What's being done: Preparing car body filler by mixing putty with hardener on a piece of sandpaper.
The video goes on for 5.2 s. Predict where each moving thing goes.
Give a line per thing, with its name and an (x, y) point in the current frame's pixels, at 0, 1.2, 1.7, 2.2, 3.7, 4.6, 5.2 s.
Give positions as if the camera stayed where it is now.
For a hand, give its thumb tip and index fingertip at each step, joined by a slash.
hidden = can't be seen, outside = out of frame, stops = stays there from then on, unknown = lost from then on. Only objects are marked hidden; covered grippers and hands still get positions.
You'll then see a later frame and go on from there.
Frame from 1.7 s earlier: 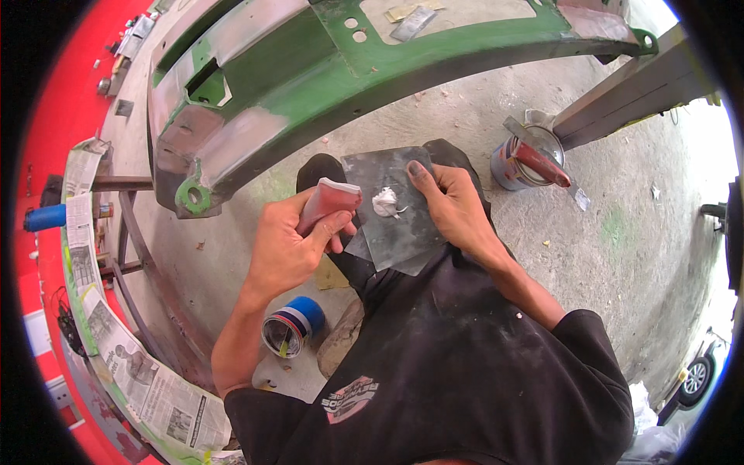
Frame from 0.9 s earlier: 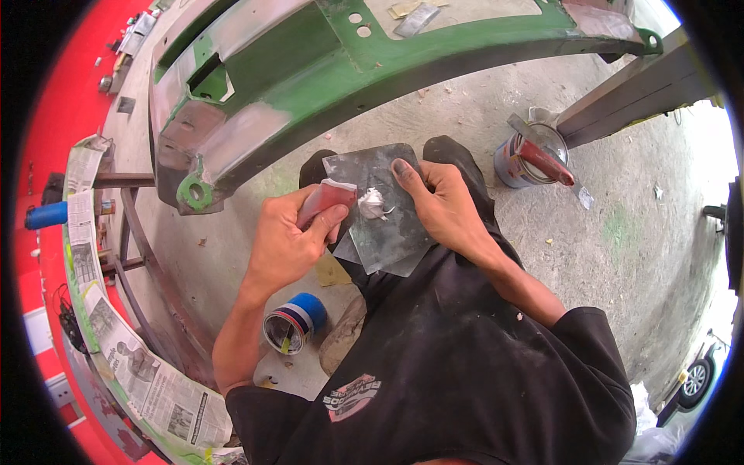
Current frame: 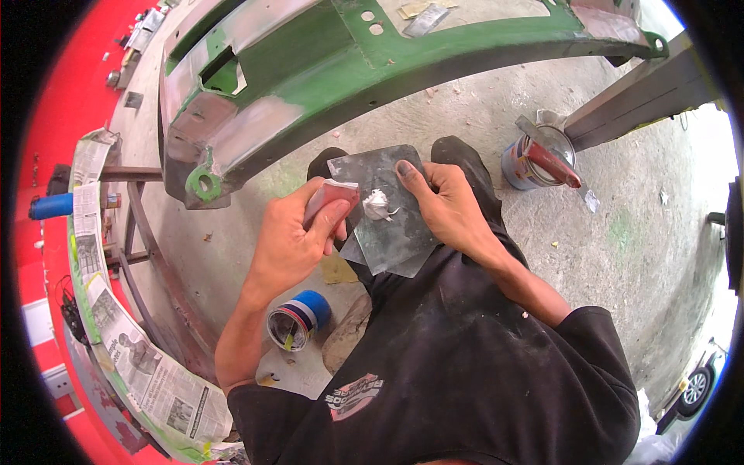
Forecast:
red hardener tube: (331, 201) (333, 210) (317, 217) (328, 278) hidden (335, 274) (335, 274)
large dark mixing plate: (386, 209) (382, 215) (387, 216) (415, 189) (406, 196) (418, 178) (411, 179)
small gray metal spreader: (353, 248) (352, 254) (358, 251) (398, 232) (334, 239) (337, 221) (334, 206)
left hand: (345, 203)/(348, 208) (341, 214)/(344, 207) (327, 217)/(324, 217) (321, 254)/(319, 250) (327, 227)/(341, 222) (330, 219)/(325, 211) (345, 231)/(324, 203)
right hand: (401, 166)/(416, 199) (395, 176)/(401, 196) (404, 175)/(413, 193) (431, 151)/(440, 180) (420, 158)/(422, 188) (435, 144)/(431, 171) (420, 155)/(417, 171)

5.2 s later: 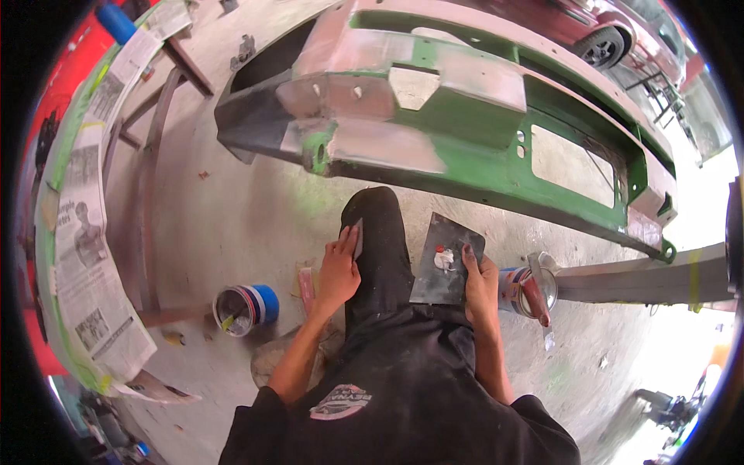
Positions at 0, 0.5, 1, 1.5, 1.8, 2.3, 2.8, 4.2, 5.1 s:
large dark mixing plate: (445, 260) (442, 265) (435, 264) (417, 267) (418, 266) (422, 263) (420, 262) (418, 283) (414, 288)
small gray metal spreader: (357, 238) (371, 234) (360, 253) (362, 236) (353, 266) (329, 273) (321, 285) (393, 294) (394, 299)
left hand: (352, 264)/(352, 231) (382, 248)/(359, 216) (375, 269)/(351, 235) (377, 255)/(347, 218) (362, 279)/(345, 242) (338, 283)/(341, 260) (311, 272)/(319, 267) (376, 309)/(405, 291) (369, 306)/(402, 294)
right hand: (465, 248)/(452, 257) (462, 251)/(451, 253) (454, 248)/(445, 250) (433, 250)/(425, 253) (434, 249)/(427, 254) (434, 247)/(428, 253) (442, 241)/(433, 255) (443, 262)/(437, 286) (437, 265)/(430, 284)

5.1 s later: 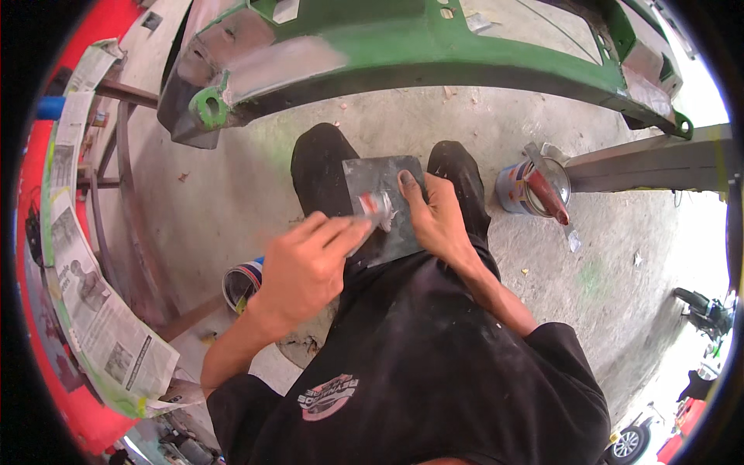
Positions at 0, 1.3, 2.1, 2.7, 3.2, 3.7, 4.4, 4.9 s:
large dark mixing plate: (386, 208) (397, 185) (400, 185) (385, 196) (385, 203) (402, 173) (409, 174) (410, 176)
small gray metal spreader: (355, 227) (350, 224) (350, 220) (350, 192) (359, 241) (352, 217) (345, 199) (368, 197)
left hand: (332, 242)/(360, 219) (362, 252)/(371, 213) (328, 241)/(360, 207) (339, 210)/(366, 193) (336, 243)/(365, 231) (350, 253)/(372, 206) (344, 226)/(368, 195) (349, 205)/(378, 184)
right hand: (403, 175)/(406, 199) (426, 148)/(410, 173) (422, 153)/(420, 182) (406, 163)/(408, 188) (403, 167)/(405, 191) (435, 140)/(418, 167) (436, 143)/(430, 174) (434, 144)/(431, 171)

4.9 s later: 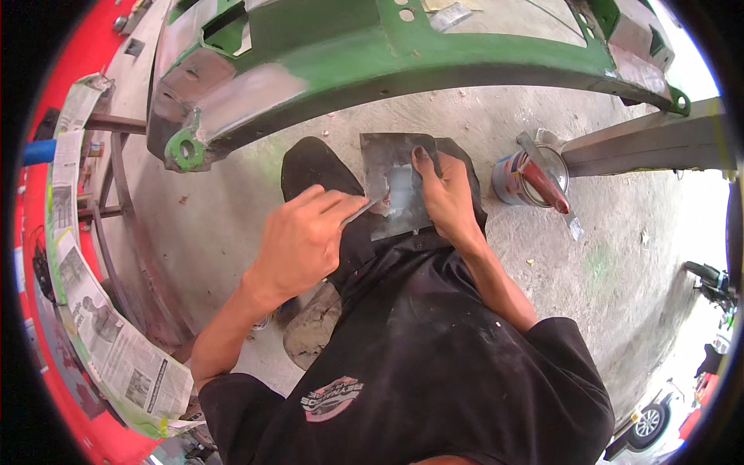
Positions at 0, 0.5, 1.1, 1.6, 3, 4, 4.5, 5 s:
large dark mixing plate: (398, 185) (398, 170) (403, 168) (396, 180) (390, 178) (390, 187) (393, 191) (396, 178)
small gray metal spreader: (355, 214) (362, 220) (339, 226) (357, 228) (344, 226) (362, 228) (372, 221) (358, 224)
left hand: (337, 223)/(363, 200) (343, 235)/(364, 199) (327, 212)/(331, 204) (343, 238)/(360, 214) (337, 252)/(365, 216) (332, 233)/(367, 207) (358, 229)/(376, 216) (358, 237)/(361, 198)
right hand: (418, 150)/(419, 177) (420, 141)/(415, 165) (428, 135)/(415, 160) (417, 150)/(417, 170) (415, 144)/(407, 171) (412, 152)/(413, 170) (411, 156)/(411, 173) (419, 147)/(407, 166)

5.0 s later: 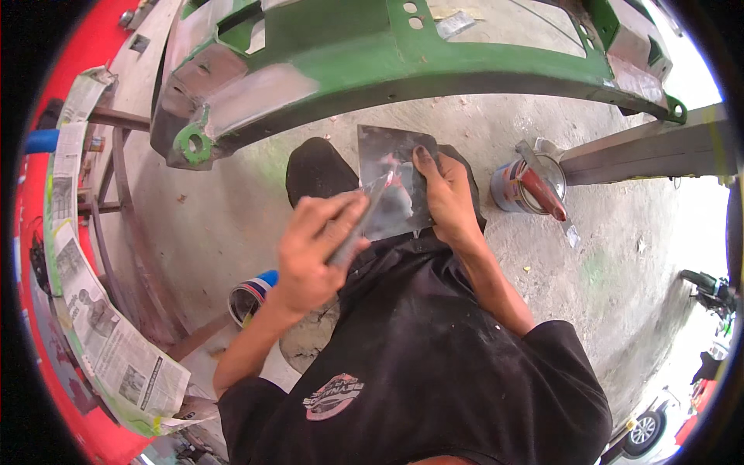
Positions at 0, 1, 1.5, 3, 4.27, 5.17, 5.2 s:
large dark mixing plate: (395, 181) (393, 197) (381, 203) (392, 185) (393, 182) (403, 170) (403, 169)
small gray metal spreader: (358, 226) (362, 224) (326, 192) (361, 238) (347, 212) (379, 231) (377, 230)
left hand: (358, 238)/(362, 200) (350, 237)/(362, 224) (323, 184)/(323, 183) (361, 239)/(359, 207) (330, 238)/(357, 209) (372, 252)/(400, 223) (370, 251)/(397, 221)
right hand: (419, 151)/(407, 170) (409, 161)/(400, 179) (396, 166)/(397, 186) (422, 147)/(404, 166) (416, 154)/(412, 171) (426, 146)/(411, 165) (426, 147)/(412, 166)

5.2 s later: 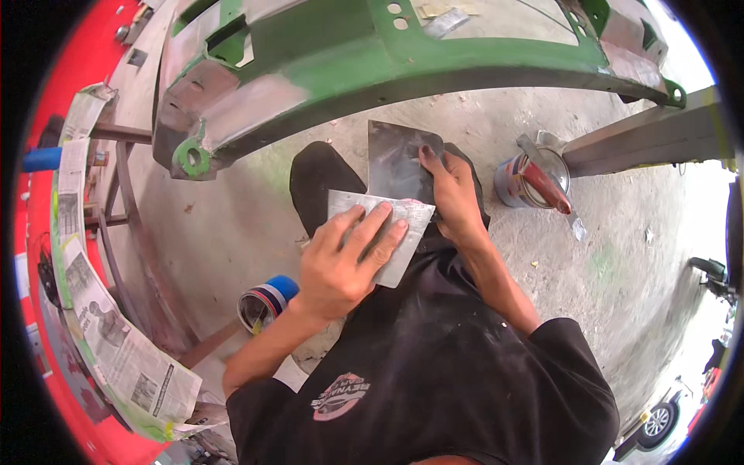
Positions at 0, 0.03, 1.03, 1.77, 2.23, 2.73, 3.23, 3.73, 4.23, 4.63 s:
large dark mixing plate: (403, 171) (404, 169) (415, 176) (393, 193) (401, 178) (417, 170) (407, 184) (399, 192) (404, 170) (408, 173)
small gray metal spreader: (380, 232) (379, 232) (335, 226) (384, 259) (366, 228) (322, 208) (353, 239) (357, 220) (370, 233) (327, 221)
left hand: (374, 254)/(400, 224) (372, 253)/(398, 222) (335, 222)/(342, 210) (379, 243)/(381, 239) (369, 247)/(377, 211) (330, 227)/(327, 201) (346, 252)/(369, 223) (342, 231)/(363, 211) (366, 259)/(380, 217) (326, 221)/(324, 210)
right hand: (425, 146)/(411, 166) (425, 146)/(412, 166) (434, 150)/(426, 165) (408, 167)/(416, 183) (424, 149)/(408, 162) (438, 144)/(424, 157) (430, 153)/(420, 170) (417, 159)/(414, 173) (426, 145)/(411, 160) (432, 143)/(415, 153)

